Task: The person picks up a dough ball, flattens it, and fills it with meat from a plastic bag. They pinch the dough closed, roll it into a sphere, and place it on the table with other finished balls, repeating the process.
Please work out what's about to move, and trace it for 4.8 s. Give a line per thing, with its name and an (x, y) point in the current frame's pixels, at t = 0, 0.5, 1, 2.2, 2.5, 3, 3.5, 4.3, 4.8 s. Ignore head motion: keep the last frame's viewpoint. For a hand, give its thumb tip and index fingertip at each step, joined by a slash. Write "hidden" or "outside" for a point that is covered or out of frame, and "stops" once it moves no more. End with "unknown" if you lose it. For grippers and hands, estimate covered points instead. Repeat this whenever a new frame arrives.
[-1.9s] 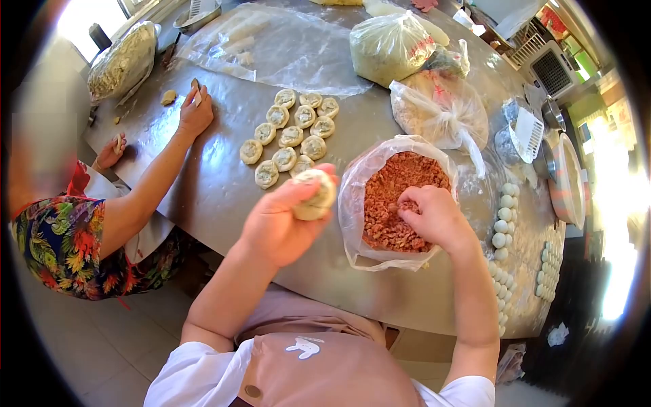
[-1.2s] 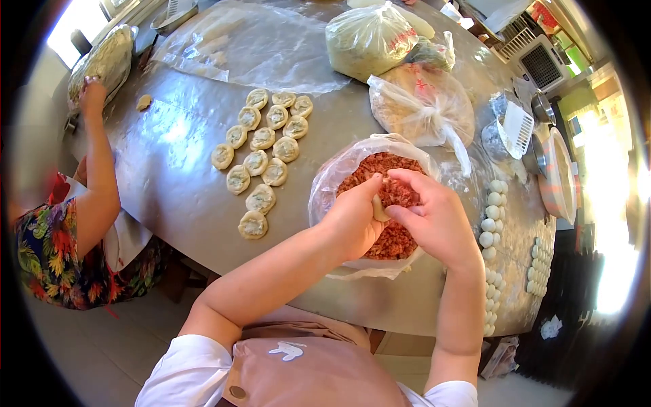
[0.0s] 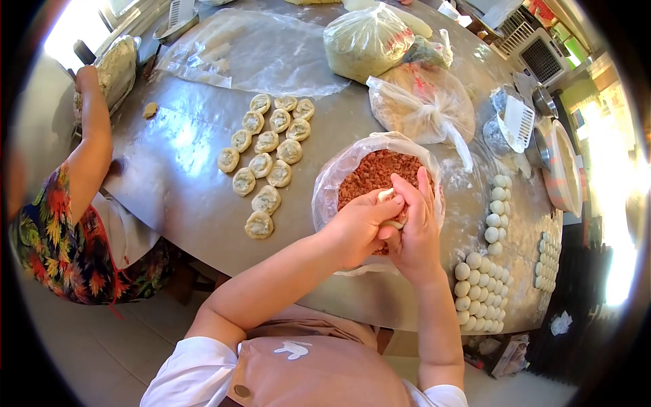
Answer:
round dough piece: (393, 208) (394, 220) (417, 214) hidden hidden (398, 261) (393, 277) (414, 265) (499, 254)
left hand: (398, 201)/(407, 199) (401, 202)/(414, 194) (407, 212)/(420, 188) (393, 289)/(423, 224) (411, 267)/(422, 228) (395, 267)/(395, 259) (391, 224)/(379, 269) (422, 244)/(433, 220) (377, 220)/(387, 199)
right hand: (372, 234)/(400, 182) (416, 208)/(405, 187) (462, 199)/(428, 167) (402, 214)/(419, 169) (420, 237)/(425, 181) (412, 246)/(420, 240) (407, 259)/(414, 254) (430, 264)/(402, 245) (491, 253)/(504, 251)

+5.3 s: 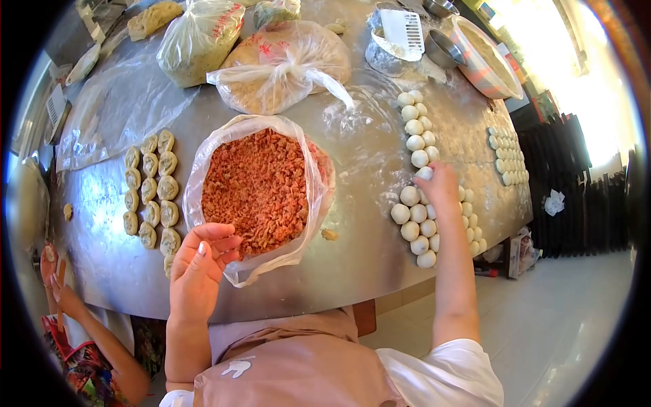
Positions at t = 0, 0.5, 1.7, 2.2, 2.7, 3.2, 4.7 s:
round dough piece: hidden hidden (134, 249) (136, 251) (138, 252) (233, 209) (213, 205)
left hand: (203, 243)/(221, 228) (185, 251)/(204, 235) (149, 264)/(144, 264) (140, 248)/(133, 251) (135, 239)/(148, 226) (211, 182)/(240, 171) (205, 188)/(218, 177)
right hand: (418, 181)/(432, 166) (421, 177)/(431, 170) (234, 208)/(245, 180) (239, 228)/(247, 207) (247, 218)/(248, 205) (222, 208)/(215, 183) (238, 206)/(236, 165)

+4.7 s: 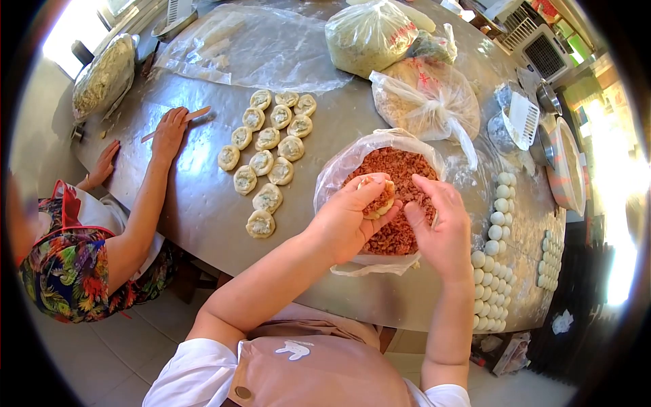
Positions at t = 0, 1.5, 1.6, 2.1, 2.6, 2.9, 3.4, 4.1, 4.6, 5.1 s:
round dough piece: (376, 197) hidden (430, 207) (423, 215) (416, 223) (412, 224) (404, 226) (391, 228) (397, 235) (403, 242)
left hand: (375, 180)/(386, 176) (411, 204)/(424, 192) (404, 192)/(425, 179) (405, 209)/(418, 199) (409, 217)/(426, 197) (415, 263)/(416, 175) (420, 214)/(432, 198) (401, 221)/(422, 175) (393, 235)/(412, 222) (400, 221)/(423, 202)
right hand: (403, 211)/(419, 179) (438, 210)/(420, 190) (469, 203)/(437, 177) (413, 212)/(408, 194) (457, 208)/(429, 170) (423, 206)/(397, 209) (456, 211)/(445, 158) (420, 217)/(382, 211) (418, 245)/(390, 225) (435, 250)/(400, 223)

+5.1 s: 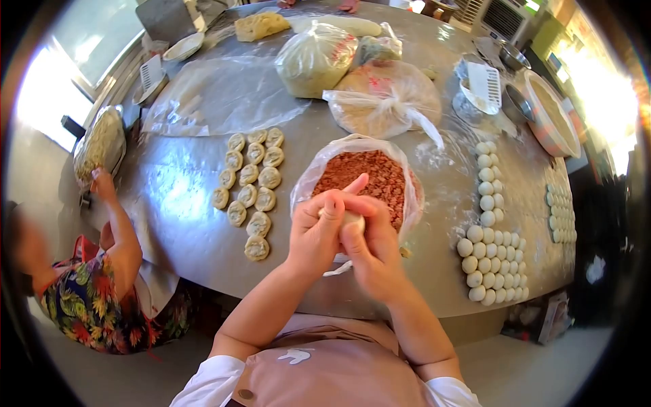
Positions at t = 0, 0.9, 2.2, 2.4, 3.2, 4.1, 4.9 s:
round dough piece: (348, 221) (388, 212) (499, 155) stops
round dough piece: (236, 213) (236, 213) (236, 213) (236, 213) (241, 212) (352, 205) (345, 197)
left hand: (326, 199)/(365, 184) (337, 200)/(371, 171) (205, 198)/(213, 191) (201, 216)/(199, 213) (242, 212)/(235, 207) (341, 186)/(357, 183) (344, 185)/(350, 180)
right hand: (370, 217)/(345, 206) (406, 198)/(391, 195) (527, 145)/(520, 152) (498, 148)/(491, 145) (341, 222)/(340, 203) (351, 195)/(352, 183) (354, 200)/(352, 186)

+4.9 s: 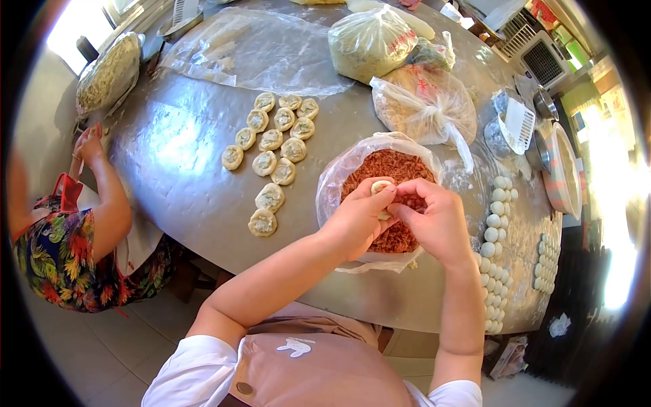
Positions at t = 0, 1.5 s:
round dough piece: (382, 197) (390, 209)
left hand: (388, 186)/(393, 182) (391, 206)/(406, 194)
right hand: (397, 206)/(398, 190) (385, 230)/(394, 191)

